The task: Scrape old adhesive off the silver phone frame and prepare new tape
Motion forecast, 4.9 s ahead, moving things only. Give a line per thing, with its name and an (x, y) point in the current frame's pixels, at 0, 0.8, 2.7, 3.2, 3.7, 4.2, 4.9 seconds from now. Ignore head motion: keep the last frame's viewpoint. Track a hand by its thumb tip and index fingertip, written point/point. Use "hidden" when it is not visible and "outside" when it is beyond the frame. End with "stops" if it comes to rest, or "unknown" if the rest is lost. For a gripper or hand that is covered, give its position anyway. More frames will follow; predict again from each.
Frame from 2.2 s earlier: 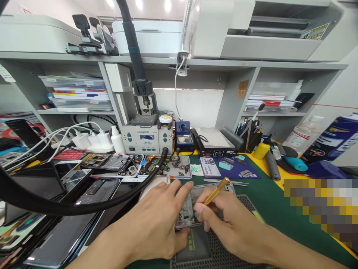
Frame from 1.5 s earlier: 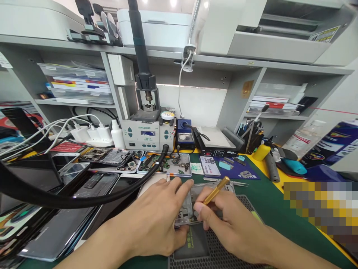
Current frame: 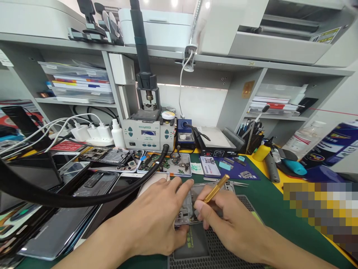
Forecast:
gold-handled craft knife: (213, 193) (215, 203) hidden (219, 200) (219, 206) (216, 202) (216, 201)
left hand: (182, 225)/(192, 182) (184, 225)/(193, 182) (183, 227)/(193, 184) (184, 226)/(192, 190) (183, 224)/(192, 189) (183, 225)/(193, 190) (185, 226)/(193, 186)
right hand: (198, 202)/(201, 217) (200, 211)/(199, 222) unknown

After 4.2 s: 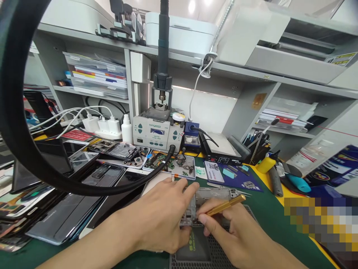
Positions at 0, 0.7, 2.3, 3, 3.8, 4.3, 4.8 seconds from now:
silver phone frame: (200, 203) (200, 203) (218, 189) (213, 202) (211, 208) stops
gold-handled craft knife: (222, 208) (221, 207) (262, 185) (297, 198) (261, 219) (261, 218) (248, 213)
left hand: (188, 226)/(198, 193) (189, 229)/(198, 189) (216, 188)/(207, 177) (218, 187)/(219, 178) (220, 199)/(219, 192) (217, 199)/(218, 191) (221, 201)/(221, 192)
right hand: (204, 215)/(199, 220) (201, 214)/(199, 221) (232, 176)/(227, 171) (263, 180)/(245, 169) (223, 202)/(217, 198) stops

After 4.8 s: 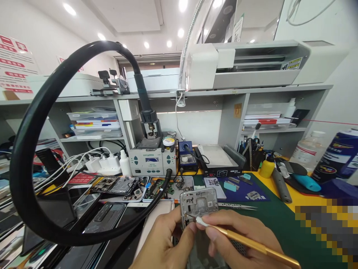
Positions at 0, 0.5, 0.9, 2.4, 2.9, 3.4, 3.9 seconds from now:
gold-handled craft knife: (232, 236) (243, 237) (242, 237) (244, 237) (244, 238) (244, 239) hidden

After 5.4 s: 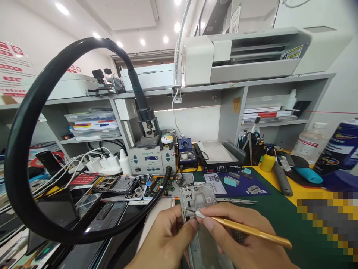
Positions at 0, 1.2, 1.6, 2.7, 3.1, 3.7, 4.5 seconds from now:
silver phone frame: (202, 234) (202, 234) (205, 234) (207, 252) (204, 265) outside outside
gold-handled craft knife: (239, 227) (237, 231) (237, 229) (269, 220) (255, 218) (239, 216) (239, 225)
left hand: (210, 225)/(216, 211) (214, 228)/(220, 223) (214, 227)/(219, 215) (212, 267)/(218, 239) outside/(217, 245) (206, 253)/(213, 263) (212, 258)/outside
right hand: (208, 218)/(199, 219) (210, 222)/(199, 223) (209, 221)/(200, 220) (233, 204)/(222, 204) unknown

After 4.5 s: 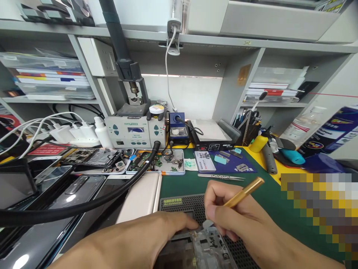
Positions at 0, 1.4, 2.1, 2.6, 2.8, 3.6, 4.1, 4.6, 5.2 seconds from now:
silver phone frame: (189, 258) (187, 258) (190, 240) stops
gold-handled craft knife: (232, 203) (226, 197) (221, 183) (221, 181) (222, 180) (225, 182) (225, 182) (224, 183) (221, 182)
left hand: (198, 233)/(199, 243) (190, 243)/(194, 228) (205, 256)/(196, 207) outside/(200, 212) outside/(201, 214) outside/(201, 213) outside/(202, 211) outside/(203, 210) outside/(200, 211)
right hand: (207, 206)/(217, 222) (204, 204)/(213, 216) (202, 183)/(210, 204) (202, 180)/(209, 203) (201, 180)/(209, 200) (204, 179)/(212, 198) (204, 180)/(211, 200) stops

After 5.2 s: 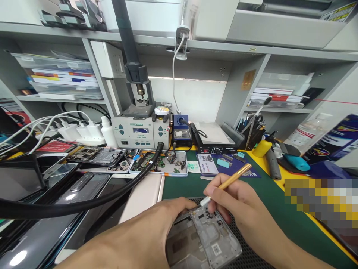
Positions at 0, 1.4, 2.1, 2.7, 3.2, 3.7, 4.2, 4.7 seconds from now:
left hand: outside/(203, 214) outside/(199, 212) outside/(203, 215) outside/(199, 212) outside/(197, 207) outside/(201, 215) outside/(202, 213) outside/(199, 210)

